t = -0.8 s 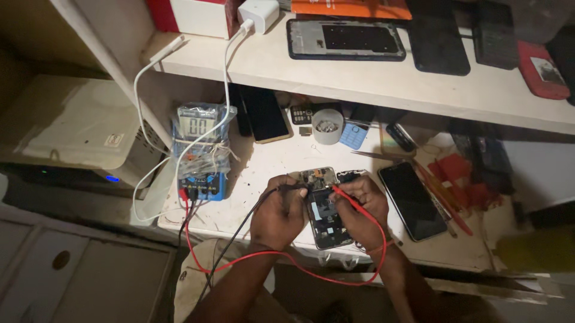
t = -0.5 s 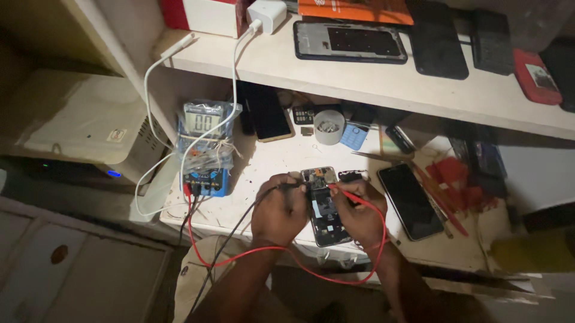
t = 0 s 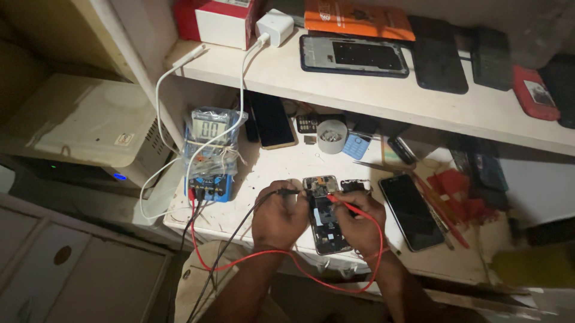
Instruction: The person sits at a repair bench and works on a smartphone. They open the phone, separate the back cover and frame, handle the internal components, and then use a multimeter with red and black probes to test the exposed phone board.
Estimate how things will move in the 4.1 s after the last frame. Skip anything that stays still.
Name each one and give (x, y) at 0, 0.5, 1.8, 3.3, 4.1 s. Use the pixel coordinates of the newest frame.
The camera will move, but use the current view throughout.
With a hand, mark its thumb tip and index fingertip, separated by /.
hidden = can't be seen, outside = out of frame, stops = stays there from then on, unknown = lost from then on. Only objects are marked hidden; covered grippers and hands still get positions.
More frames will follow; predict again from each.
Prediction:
right hand: (337, 203)/(337, 196) (335, 203)/(337, 195) (333, 200)/(330, 197) (329, 200)/(328, 197) (329, 201)/(326, 197)

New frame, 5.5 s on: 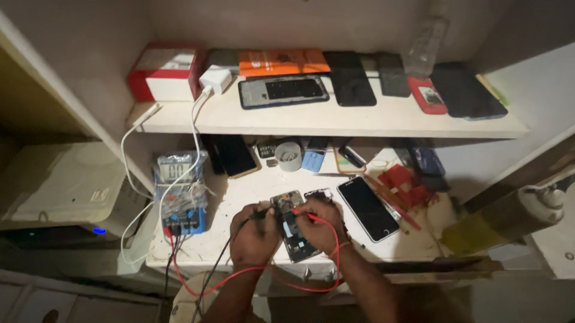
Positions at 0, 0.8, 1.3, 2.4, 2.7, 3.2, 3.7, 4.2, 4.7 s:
red multimeter probe: (307, 215) (305, 208) (294, 224) (298, 215) stops
black multimeter probe: (258, 214) (268, 215) (274, 224) hidden hidden hidden hidden hidden hidden
left hand: (272, 212)/(262, 210) (279, 216)/(274, 214) (286, 227)/(284, 211) (296, 231)/(295, 209) (297, 227)/(295, 210) (300, 226)/(297, 208) (296, 225)/(296, 208) (300, 228)/(303, 207) (293, 233)/(298, 209)
right hand: (297, 213)/(296, 209) (298, 205)/(298, 195) (288, 217)/(279, 198) outside outside outside outside outside (319, 136)/(314, 131)

